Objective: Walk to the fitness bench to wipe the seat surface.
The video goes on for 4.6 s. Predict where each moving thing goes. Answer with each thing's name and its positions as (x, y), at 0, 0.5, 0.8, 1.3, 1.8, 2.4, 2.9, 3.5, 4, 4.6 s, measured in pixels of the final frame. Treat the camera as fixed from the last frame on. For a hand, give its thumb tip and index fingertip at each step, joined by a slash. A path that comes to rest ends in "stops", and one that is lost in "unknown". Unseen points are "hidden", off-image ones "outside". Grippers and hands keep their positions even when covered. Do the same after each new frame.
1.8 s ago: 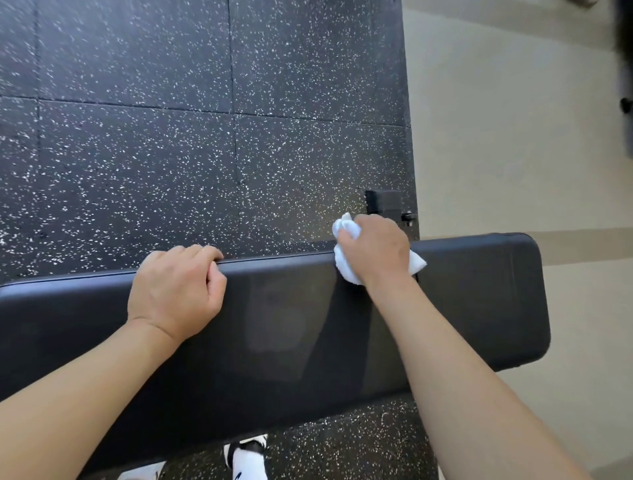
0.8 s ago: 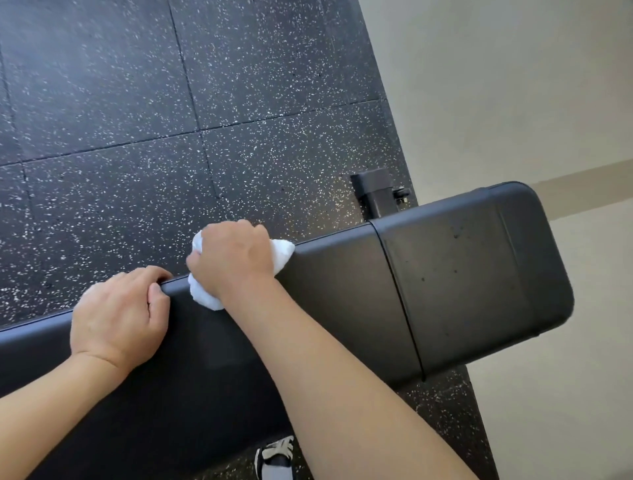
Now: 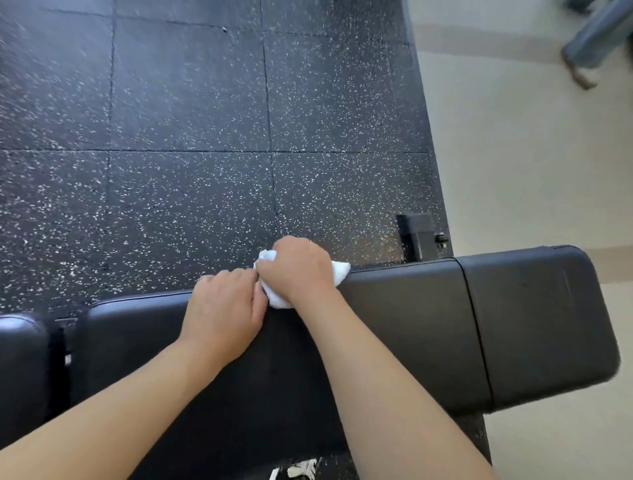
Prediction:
white cleaning cloth: (281, 277) (305, 278) (143, 300) (243, 286) (117, 384) (196, 368) (411, 311) (466, 429) (406, 440) (479, 423)
left hand: (253, 286)/(249, 300) (109, 335)/(104, 298) (82, 338)/(78, 315) (56, 365)/(67, 340) (18, 407)/(46, 354) (135, 404)/(164, 355) (297, 372)/(321, 340) (394, 387)/(426, 366) (393, 387)/(424, 367) (389, 385)/(420, 364)
right hand: (263, 261)/(277, 269) (291, 260)/(303, 271) (117, 274)/(139, 283) (226, 262)/(249, 278) (107, 371)/(134, 374) (196, 357)/(216, 362) (415, 304)/(428, 307) (474, 428)/(464, 441) (413, 444)/(392, 451) (488, 425)/(467, 432)

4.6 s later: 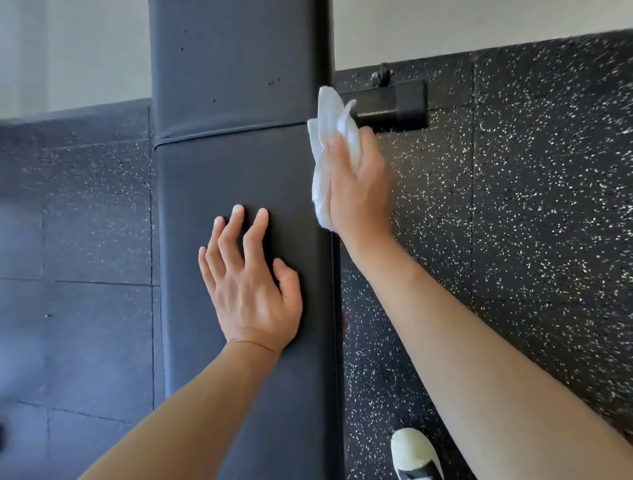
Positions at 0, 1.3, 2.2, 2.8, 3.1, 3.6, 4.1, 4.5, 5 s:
white cleaning cloth: (331, 146) (338, 367) (334, 376) outside (326, 349) (280, 356) (229, 340) (252, 217) (212, 254)
left hand: (273, 264)/(259, 218) (270, 261)/(258, 218) (284, 456)/(278, 408) (283, 455)/(275, 407) (284, 455)/(276, 405) (285, 452)/(275, 402) (287, 451)/(278, 398) (287, 450)/(279, 395) (287, 453)/(282, 394)
right hand: (334, 135)/(343, 164) (339, 352)/(355, 376) (344, 364)/(350, 385) outside (329, 340)/(346, 357) (264, 365)/(275, 328) (217, 335)/(224, 318) (235, 214)/(249, 195) (199, 250)/(207, 231)

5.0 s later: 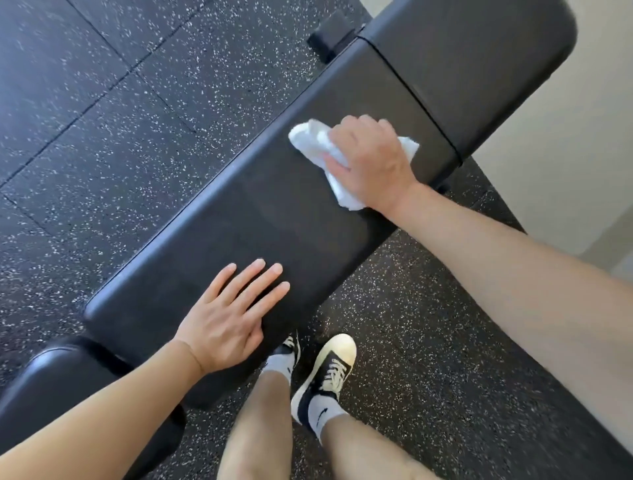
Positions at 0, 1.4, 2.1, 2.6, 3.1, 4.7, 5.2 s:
white cleaning cloth: (334, 156) (422, 189) (411, 71) (453, 113) (368, 3) outside (485, 69)
left hand: (255, 313)/(282, 278) (353, 118)/(337, 75) (343, 70)/(320, 72) (352, 66)/(325, 70) (347, 70)/(320, 73) (339, 73)/(318, 76) (351, 70)/(323, 73)
right hand: (334, 146)/(347, 140) (421, 178)/(434, 181) (407, 51)/(416, 63) (448, 96)/(457, 109) outside outside (481, 47)/(491, 66)

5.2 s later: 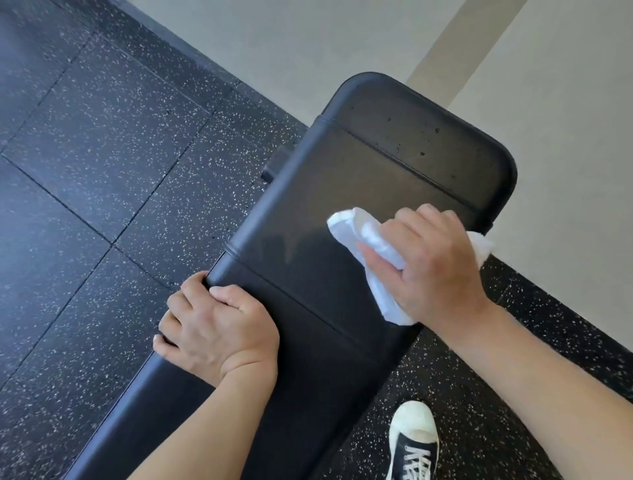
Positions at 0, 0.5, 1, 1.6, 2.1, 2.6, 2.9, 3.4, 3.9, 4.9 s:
white cleaning cloth: (384, 253) (246, 237) (368, 208) (405, 235) (244, 211) (227, 234) (309, 130) (266, 187) (271, 279) (473, 245)
left hand: (217, 293)/(206, 283) (213, 293)/(203, 284) (214, 293)/(204, 284) (203, 259)/(215, 292) (200, 265)/(212, 291) (199, 265)/(209, 291) (200, 265)/(212, 290) (197, 266)/(211, 292) (210, 263)/(222, 275) (337, 261)/(349, 209)
right hand: (369, 232)/(393, 245) (236, 226)/(245, 224) (357, 187)/(375, 201) (399, 215)/(422, 227) (227, 200)/(253, 199) (197, 226)/(222, 220) (280, 119)/(304, 120) (248, 175)/(276, 175) (260, 268)/(280, 268) (488, 236)/(477, 263)

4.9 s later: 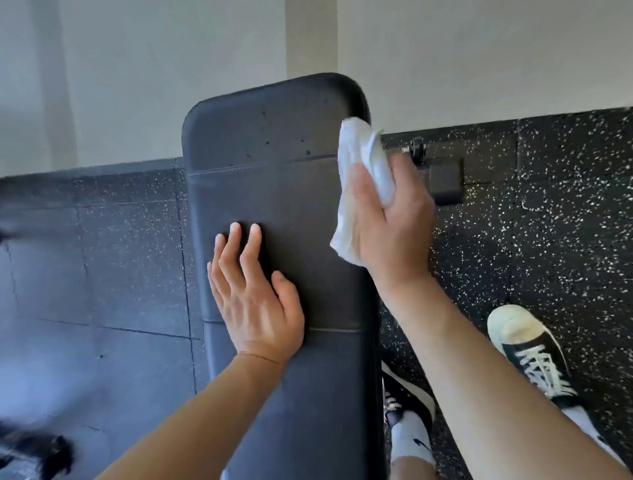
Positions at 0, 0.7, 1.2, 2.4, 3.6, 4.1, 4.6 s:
white cleaning cloth: (360, 183) (354, 131) (361, 268) (283, 202) (209, 246) (331, 145) (172, 151)
left hand: (271, 276)/(251, 229) (275, 276)/(252, 229) (273, 275)/(250, 230) (275, 273)/(250, 228) (223, 314)/(207, 287) (205, 187)/(179, 182) (208, 188)/(182, 180)
right hand: (363, 167)/(378, 193) (357, 109)/(376, 133) (361, 254)/(380, 282) (272, 193)/(282, 187) (194, 243)/(208, 232) (313, 140)/(334, 131) (154, 149)/(160, 142)

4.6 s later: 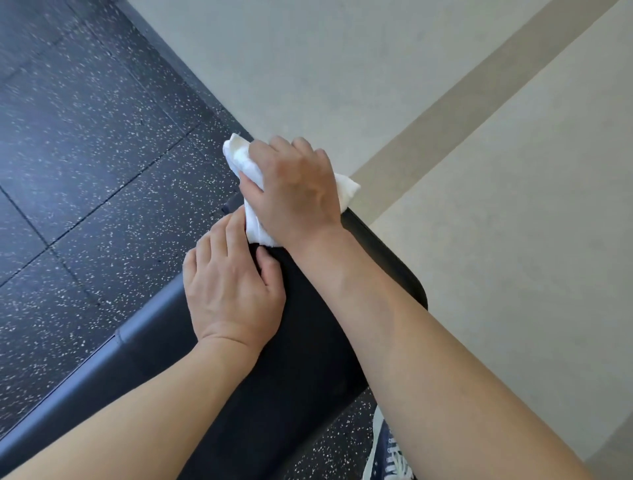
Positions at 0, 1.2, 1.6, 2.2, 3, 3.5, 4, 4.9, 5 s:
white cleaning cloth: (261, 186) (366, 297) (267, 197) (325, 225) (286, 177) (273, 183) (346, 209) (353, 218) (363, 232)
right hand: (250, 171)/(260, 169) (359, 280)/(378, 290) (252, 189)/(265, 186) (315, 208)/(337, 216) (261, 166)/(285, 178) (254, 166)/(280, 173) (330, 173)/(347, 204) (350, 188)/(363, 216) (363, 201)/(377, 230)

